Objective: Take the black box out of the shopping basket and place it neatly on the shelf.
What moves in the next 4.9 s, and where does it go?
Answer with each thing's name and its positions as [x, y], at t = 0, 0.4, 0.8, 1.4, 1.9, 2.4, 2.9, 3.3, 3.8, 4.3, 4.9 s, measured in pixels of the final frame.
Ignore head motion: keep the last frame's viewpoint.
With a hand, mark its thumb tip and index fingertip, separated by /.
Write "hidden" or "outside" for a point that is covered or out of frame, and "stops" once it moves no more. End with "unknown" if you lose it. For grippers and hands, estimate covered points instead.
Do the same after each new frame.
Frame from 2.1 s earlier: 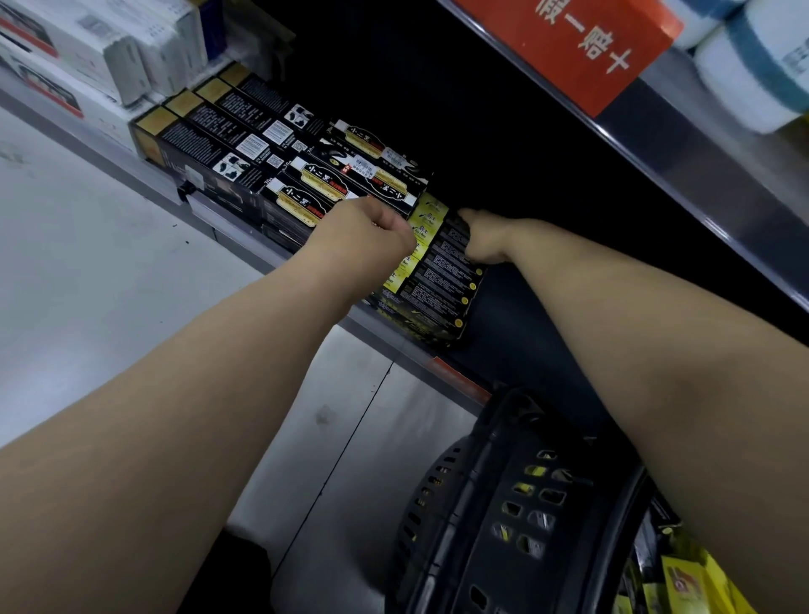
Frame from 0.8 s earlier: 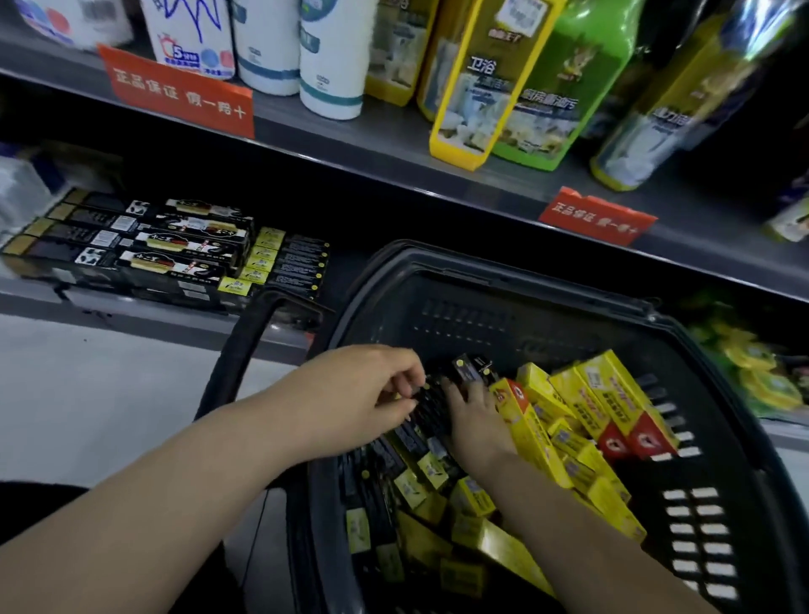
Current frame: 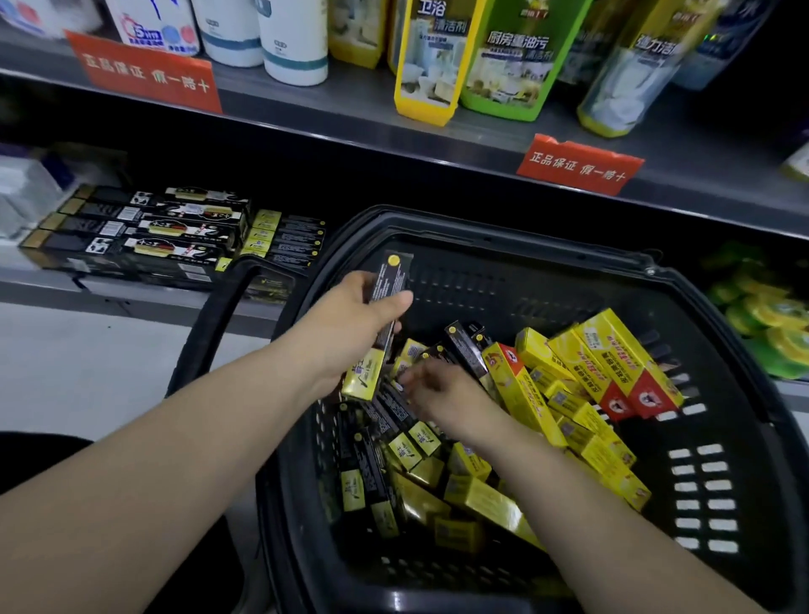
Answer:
black box with yellow end: [377, 327] [384, 322] [390, 369] [381, 339] [381, 337] [383, 332] [371, 326] [368, 315] [309, 290] [191, 252] [105, 266]
black box with yellow end: hidden [381, 471] [419, 378] [409, 339] [410, 339] [413, 327] [401, 320] [399, 308] [343, 277] [231, 232] [134, 251]
black box with yellow end: hidden hidden hidden hidden [420, 427] [444, 321] [430, 323] [429, 312] [377, 276] [269, 228] [162, 244]
black box with yellow end: hidden hidden hidden hidden hidden hidden hidden [399, 417] [411, 307] [353, 255] [235, 213]
left hand: [408, 292]/[391, 285] [419, 292]/[394, 277] [436, 348]/[407, 315] [419, 321]/[378, 275] [419, 317]/[363, 275] [419, 305]/[377, 282] [429, 318]/[386, 276] [426, 302]/[375, 255] [370, 262]/[329, 239] [254, 214]/[245, 203] [149, 231]/[123, 226]
right hand: [403, 382]/[393, 380] [365, 467]/[368, 422] [438, 330]/[444, 324] [392, 430]/[390, 386] [431, 407]/[434, 389] [425, 334]/[436, 333] [460, 307]/[431, 326] [397, 436]/[407, 386] [410, 328]/[379, 300] [336, 174]/[328, 232] [250, 172]/[249, 177]

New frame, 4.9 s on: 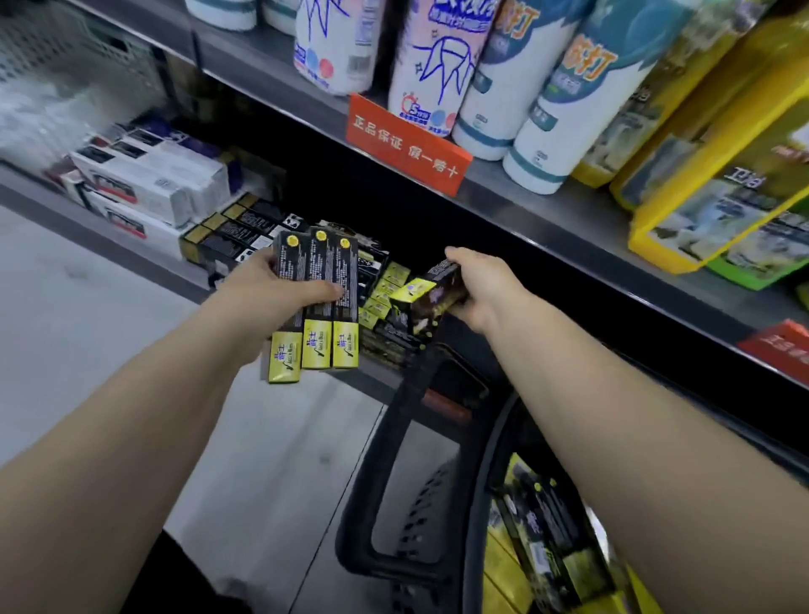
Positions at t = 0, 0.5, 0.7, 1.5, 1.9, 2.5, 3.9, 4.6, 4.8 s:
black box with yellow end: [288, 308] [275, 302] [290, 304] [305, 289] [316, 294] [327, 296] [351, 314] [384, 308] [394, 284]
black box with yellow end: [319, 300] [302, 293] [317, 296] [330, 282] [340, 288] [349, 287] [410, 293] hidden hidden
black box with yellow end: [345, 301] [326, 293] [339, 297] [351, 282] [361, 288] [442, 266] hidden hidden hidden
black box with yellow end: [427, 294] [414, 299] [403, 307] [392, 330] [397, 330] [393, 324] stops
left hand: [347, 290]/[312, 269] [326, 279]/[287, 258] [339, 282]/[301, 260] [348, 272]/[313, 252] [361, 280]/[327, 261] [367, 277]/[334, 261] [347, 262]/[348, 281] [371, 265]/[348, 279] [379, 250]/[372, 279]
right hand: [440, 249]/[442, 257] [416, 274]/[434, 288] [403, 287]/[424, 303] [410, 352]/[399, 304] [407, 346]/[406, 302] [450, 250]/[452, 264] [432, 287]/[431, 297] [360, 302]/[359, 275] [376, 268]/[377, 240]

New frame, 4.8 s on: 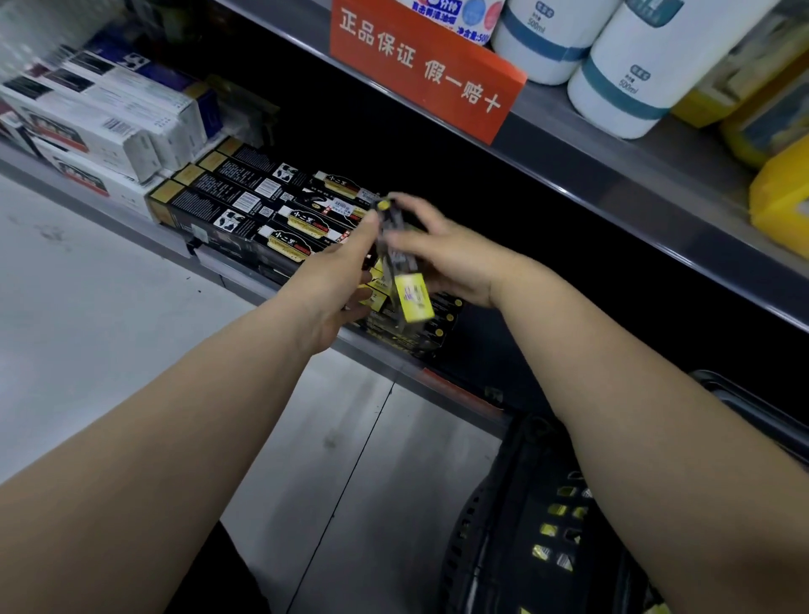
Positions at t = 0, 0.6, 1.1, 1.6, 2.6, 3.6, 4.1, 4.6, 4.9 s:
black box with yellow end: [403, 260] [409, 242] [427, 251] hidden hidden hidden hidden hidden hidden
left hand: [382, 218]/[376, 252] [365, 238]/[343, 226] [384, 264]/[393, 255] [548, 351]/[560, 338] outside outside outside/[760, 596] outside outside
right hand: [379, 240]/[382, 201] [423, 255]/[425, 236] [453, 275]/[443, 248] [528, 315]/[519, 286] [495, 588]/[510, 520] [576, 608]/[581, 539] [613, 583]/[617, 531] outside/[766, 582] outside/[763, 591]

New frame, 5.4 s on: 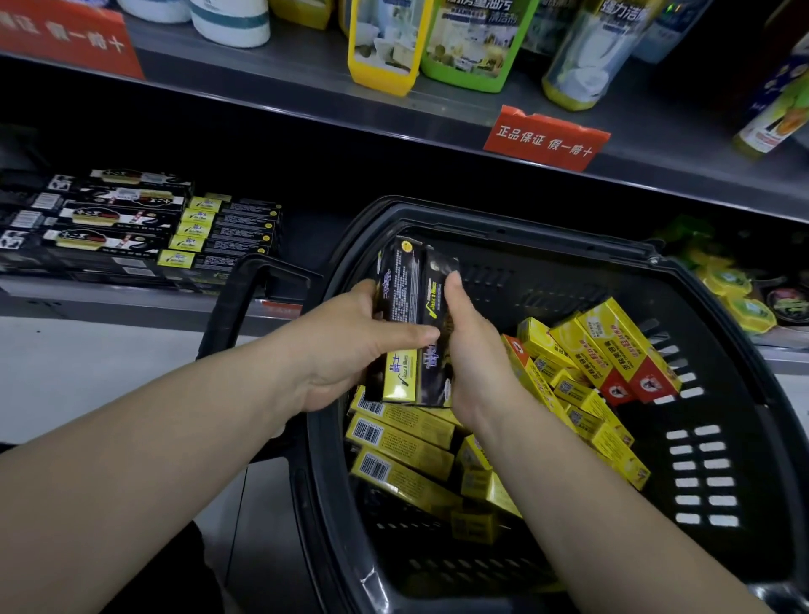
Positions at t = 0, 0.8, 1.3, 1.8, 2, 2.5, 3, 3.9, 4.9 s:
black box with yellow end: [401, 319] [392, 304] [337, 252] [151, 230] [126, 248] [126, 246] [163, 247] [173, 238] [184, 236]
black box with yellow end: [434, 327] [424, 311] [374, 253] [188, 226] [156, 233] [151, 233] [185, 235] [261, 150] hidden
black box with yellow end: hidden hidden [412, 261] [221, 219] [192, 208] [228, 164] [231, 198] [191, 184] hidden
left hand: [440, 339]/[429, 300] [430, 315]/[420, 283] [379, 247]/[370, 227] [211, 219]/[202, 207] [173, 224]/[160, 222] [162, 220]/[130, 222] [192, 223]/[168, 230] [161, 209]/[171, 226] [180, 198]/[185, 211]
right hand: [447, 272]/[407, 290] [440, 390]/[437, 358] [392, 242]/[410, 247] [200, 176]/[213, 180] [187, 187]/[182, 188] [254, 146]/[253, 150] [255, 198]/[258, 195] [271, 135]/[287, 145] [208, 224]/[148, 192]

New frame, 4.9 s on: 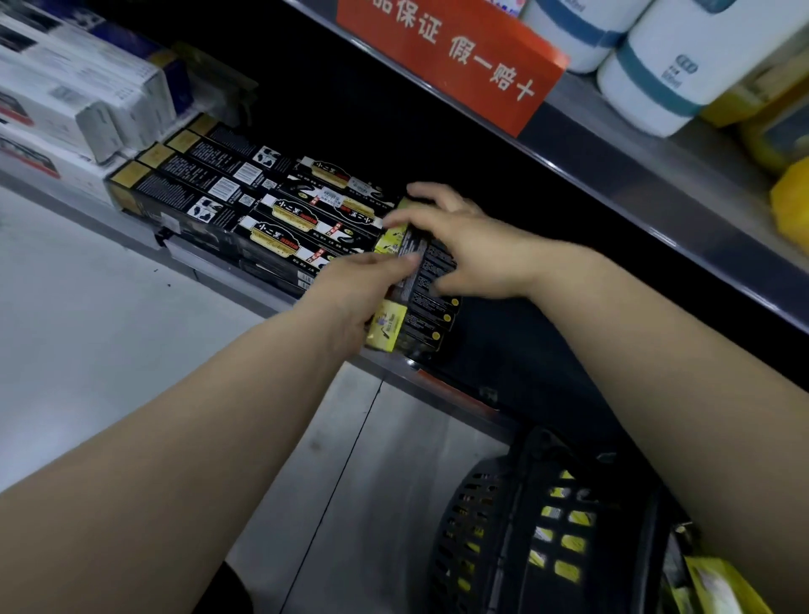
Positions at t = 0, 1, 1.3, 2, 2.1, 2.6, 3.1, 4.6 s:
black box with yellow end: hidden hidden hidden hidden hidden [654, 544] [712, 584] [711, 588]
left hand: [422, 255]/[413, 265] [331, 229]/[346, 222] [341, 219]/[352, 211] [807, 602]/outside outside outside/[773, 587] outside/[736, 557] outside/[706, 528]
right hand: [429, 288]/[382, 227] [414, 331]/[410, 292] [405, 341]/[414, 283] [695, 512]/[704, 503] [679, 538]/[676, 516] [662, 536]/[676, 514] [773, 542]/[731, 554] [776, 567]/[754, 559]

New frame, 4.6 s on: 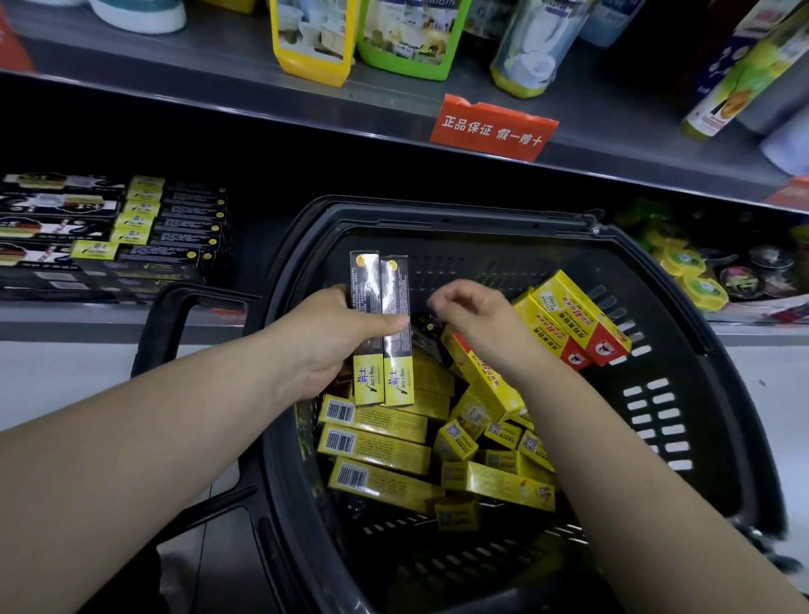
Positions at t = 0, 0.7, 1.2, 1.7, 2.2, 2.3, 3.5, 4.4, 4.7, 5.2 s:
black box with yellow end: [367, 328] [362, 323] [365, 321] [368, 317] [357, 300] [356, 300] [278, 270] outside outside outside
black box with yellow end: [397, 330] [390, 326] [395, 321] [397, 318] [389, 304] [389, 304] [320, 270] outside outside [16, 248]
black box with yellow end: hidden [441, 354] [423, 341] [423, 322] [415, 298] [412, 297] [311, 266] outside outside outside
black box with yellow end: hidden [450, 339] hidden hidden hidden hidden [399, 270] [134, 198] [152, 223] [154, 244]
yellow box with red end: [484, 373] [403, 416] [414, 417] [414, 417] [414, 417] [414, 417] [414, 417] [414, 417] hidden hidden
left hand: [422, 331]/[385, 300] [401, 311]/[384, 288] [403, 303]/[386, 286] [425, 306]/[375, 277] [417, 304]/[384, 263] [415, 304]/[387, 262] [345, 257]/[322, 231] outside outside [32, 222]/outside
right hand: [432, 300]/[424, 304] [381, 414]/[391, 363] [418, 361]/[430, 354] [416, 320]/[418, 333] [435, 359]/[436, 328] [443, 350]/[432, 326] [374, 213]/[351, 191] [136, 153]/[174, 178] [152, 200]/[189, 206] [165, 277]/[164, 229]

